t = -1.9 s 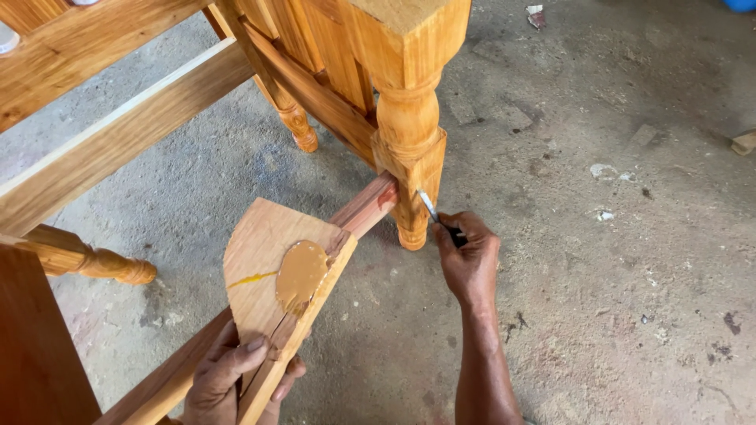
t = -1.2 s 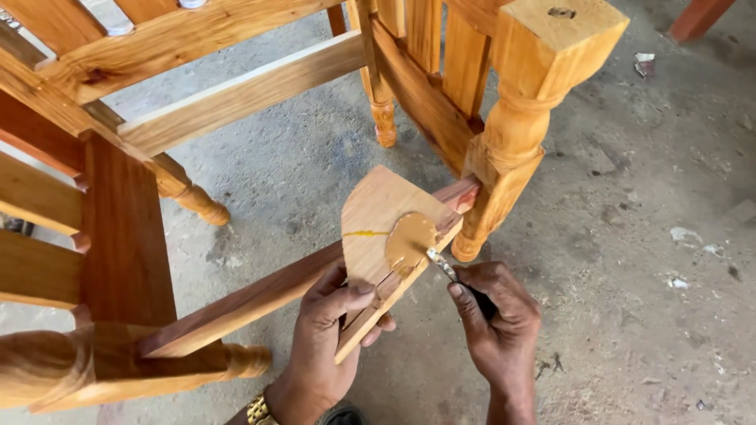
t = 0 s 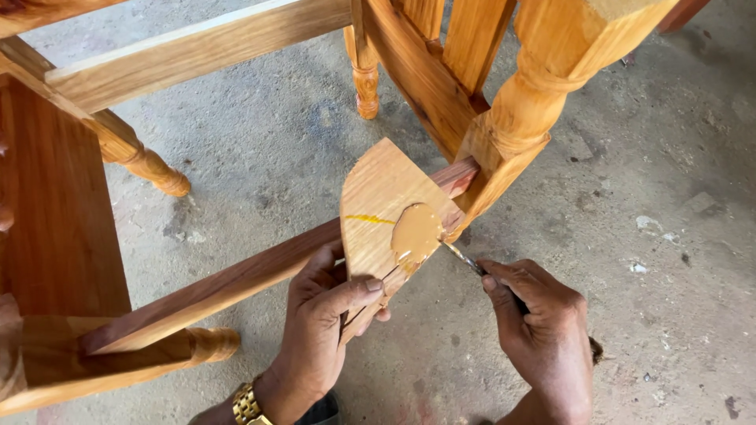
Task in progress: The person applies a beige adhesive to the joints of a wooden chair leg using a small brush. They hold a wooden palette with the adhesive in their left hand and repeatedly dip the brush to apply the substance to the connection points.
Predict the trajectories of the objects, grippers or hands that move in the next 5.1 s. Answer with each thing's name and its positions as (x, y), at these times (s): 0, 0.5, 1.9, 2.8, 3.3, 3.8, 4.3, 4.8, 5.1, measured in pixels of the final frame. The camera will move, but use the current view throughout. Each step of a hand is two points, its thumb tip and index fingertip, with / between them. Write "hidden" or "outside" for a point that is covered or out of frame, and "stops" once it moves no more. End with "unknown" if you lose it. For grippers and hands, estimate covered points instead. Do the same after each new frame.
wooden palette with beige adhesive: (392, 224) (391, 225) (322, 242) (329, 240) (331, 239) (335, 238) (341, 235) (378, 228) (378, 231)
small dark-handled metal applicator: (496, 286) (489, 289) (477, 240) (490, 233) (496, 235) (495, 235) (503, 233) (499, 269) (474, 290)
left hand: (373, 284)/(373, 247) (371, 282)/(372, 248) (301, 312)/(312, 279) (302, 306)/(307, 260) (305, 303)/(312, 261) (309, 303)/(315, 259) (315, 302)/(318, 255) (357, 286)/(361, 249) (355, 284)/(359, 245)
right hand: (490, 277)/(485, 258) (484, 284)/(478, 264) (484, 231)/(484, 225) (485, 227)/(488, 222) (490, 233)/(493, 229) (490, 231)/(488, 233) (496, 232)/(499, 226) (487, 264)/(484, 250) (475, 290)/(469, 268)

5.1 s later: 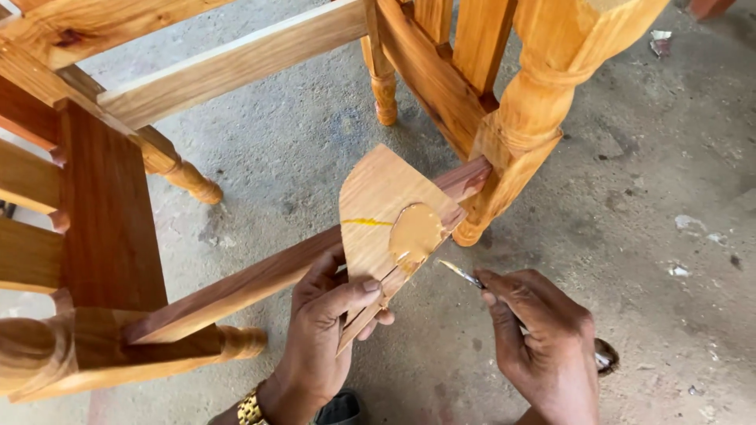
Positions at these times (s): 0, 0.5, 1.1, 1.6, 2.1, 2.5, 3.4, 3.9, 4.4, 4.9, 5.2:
wooden palette with beige adhesive: (392, 233) (391, 235) (373, 236) (345, 252) (337, 252) (339, 253) stops
small dark-handled metal applicator: (491, 293) (483, 292) (510, 297) (507, 248) (501, 247) (499, 247) (511, 237) (518, 238) stops
left hand: (369, 286)/(375, 247) (372, 290)/(376, 254) (354, 296)/(353, 250) (316, 312)/(323, 271) (312, 318)/(321, 275) (314, 320)/(326, 276) (315, 314)/(322, 271) (316, 309)/(322, 269) (314, 311)/(321, 273) (317, 310)/(325, 269) (320, 307)/(329, 275)
right hand: (493, 293)/(485, 270) (480, 292)/(472, 268) (498, 287)/(491, 283) (516, 240)/(514, 235) (508, 237)/(504, 231) (506, 237)/(506, 229) (504, 233)/(506, 228) (510, 237)/(509, 236) (512, 238)/(513, 230) stops

